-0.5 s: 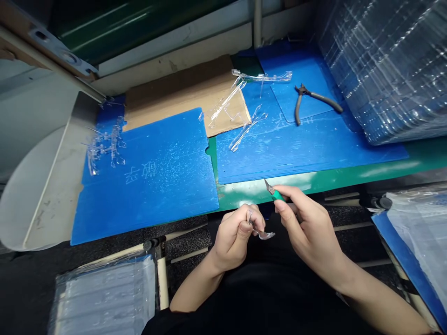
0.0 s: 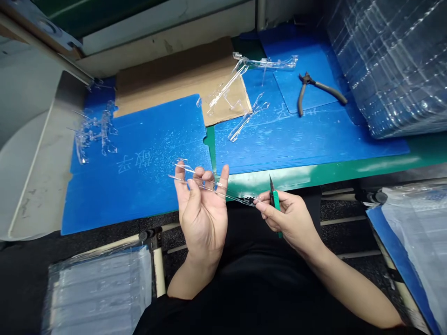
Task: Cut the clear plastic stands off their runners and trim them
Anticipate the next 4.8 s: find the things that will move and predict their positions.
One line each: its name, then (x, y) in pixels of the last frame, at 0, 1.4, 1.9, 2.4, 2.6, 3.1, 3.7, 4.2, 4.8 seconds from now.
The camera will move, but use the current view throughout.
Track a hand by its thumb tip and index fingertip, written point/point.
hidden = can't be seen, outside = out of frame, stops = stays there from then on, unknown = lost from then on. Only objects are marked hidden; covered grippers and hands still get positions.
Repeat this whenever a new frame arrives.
green utility knife: (276, 201) hidden (202, 159) (229, 134) stops
grey-handled cutting pliers: (312, 87) (312, 87) (312, 87) (304, 90) (305, 95) (332, 130) (261, 204) (260, 206) (279, 185)
clear plastic stand: (213, 188) (102, 322) hidden hidden hidden hidden hidden hidden hidden
clear plastic stand: (225, 91) (225, 91) (225, 91) (225, 91) (219, 91) (204, 91) (228, 174) (233, 181) (264, 154)
clear plastic stand: (247, 119) (247, 119) (247, 119) (247, 119) (247, 119) (261, 47) (278, 146) (286, 160) (318, 151)
clear plastic runner: hidden hidden hidden hidden hidden (229, 83) (252, 163) (257, 171) (294, 153)
left hand: (194, 175)/(183, 165) (101, 318)/(97, 320) unknown

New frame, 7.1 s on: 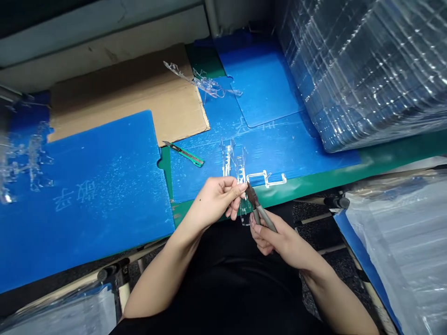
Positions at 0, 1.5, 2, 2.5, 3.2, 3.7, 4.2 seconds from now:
green utility knife: (185, 154) (185, 154) (185, 154) (185, 154) (202, 217) (207, 247) (216, 221)
grey-handled cutting pliers: (258, 208) (199, 121) (134, 82) (274, 121) stops
clear plastic stand: (242, 181) (107, 291) (112, 276) (136, 258) (140, 255) (160, 258) (165, 268)
clear plastic runner: (266, 179) (144, 132) hidden hidden hidden hidden hidden
left hand: (254, 183)/(242, 199) (129, 278)/(137, 265) (116, 280)/(146, 259) (136, 256)/(158, 243) (157, 250)/(158, 246) (174, 252)/(177, 245) (187, 263)/(186, 256)
right hand: (248, 223)/(253, 228) (142, 144)/(161, 136) (110, 106)/(121, 90) (192, 138)/(200, 126) (188, 232)/(179, 219) (198, 255)/(194, 236) (209, 233)/(203, 218)

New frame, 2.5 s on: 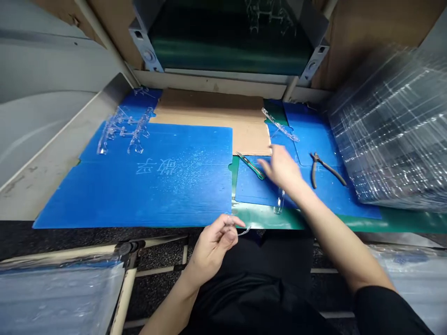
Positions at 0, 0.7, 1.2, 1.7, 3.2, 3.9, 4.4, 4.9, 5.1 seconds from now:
green utility knife: (251, 167) (280, 216) (280, 240) (283, 224) (284, 250) (318, 233) (317, 244) (335, 242) (314, 260)
clear plastic stand: (237, 229) (249, 226) (261, 233) (263, 243) (276, 248) (285, 227) (284, 215) (285, 222) (292, 248)
left hand: (232, 228)/(239, 226) (253, 228)/(259, 224) (268, 233)/(269, 229) (275, 245)/(277, 239) (273, 244)/(274, 256) (285, 209)/(283, 196) (281, 197)/(281, 188) unknown
right hand: (266, 158)/(272, 152) (281, 222)/(270, 211) (289, 240)/(276, 228) (289, 229)/(277, 217) (290, 258)/(284, 229) (307, 234)/(303, 223) (305, 245)/(300, 234) (318, 238)/(318, 238) (307, 255)/(306, 256)

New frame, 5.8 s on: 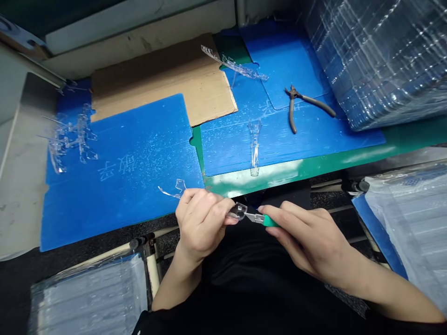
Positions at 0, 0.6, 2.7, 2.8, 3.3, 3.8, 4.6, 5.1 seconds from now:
green utility knife: (266, 221) (271, 214) hidden outside (289, 176) (266, 199) (281, 193) (285, 206)
clear plastic stand: (255, 149) (255, 149) (255, 149) (256, 135) (230, 181) (232, 199) (247, 208) (250, 206)
left hand: (236, 215)/(234, 207) (246, 222)/(239, 216) (261, 133)/(246, 142) (259, 134)/(252, 140) (231, 187)/(242, 180) (236, 202)/(241, 195) (251, 211)/(255, 210) (257, 209)/(255, 207)
right hand: (272, 227)/(261, 210) (276, 214)/(267, 205) unknown

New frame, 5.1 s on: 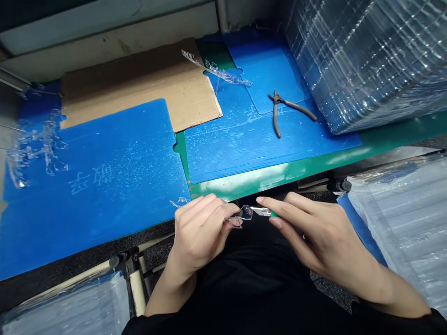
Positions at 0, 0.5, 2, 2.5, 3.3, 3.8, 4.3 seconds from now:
green utility knife: (268, 213) (258, 217) (256, 233) (256, 227) (267, 215) (234, 228) (158, 286)
clear plastic stand: (234, 215) (243, 221) (244, 235) (244, 231) (199, 197) (164, 218) (90, 324)
left hand: (240, 218)/(239, 216) (231, 224)/(246, 230) (234, 237)/(250, 244) (231, 229)/(248, 240) (186, 178)/(175, 158) (112, 225)/(89, 195) outside
right hand: (273, 217)/(258, 198) (265, 223)/(246, 198) (263, 237)/(244, 208) (262, 235)/(244, 205) (243, 216)/(237, 208) (207, 237)/(213, 229) (142, 306)/(150, 289)

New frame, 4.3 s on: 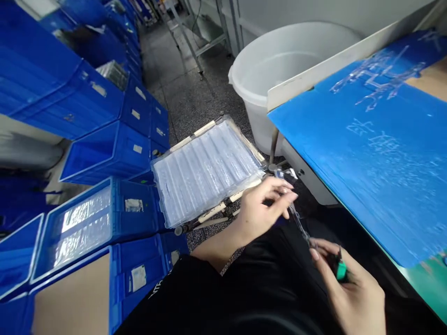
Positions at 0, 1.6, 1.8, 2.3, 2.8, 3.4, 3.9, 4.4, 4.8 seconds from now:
green utility knife: (340, 268) outside stops
left hand: (286, 190)/(284, 182) outside outside unknown
right hand: (314, 251)/(314, 244) outside outside outside outside outside outside outside outside

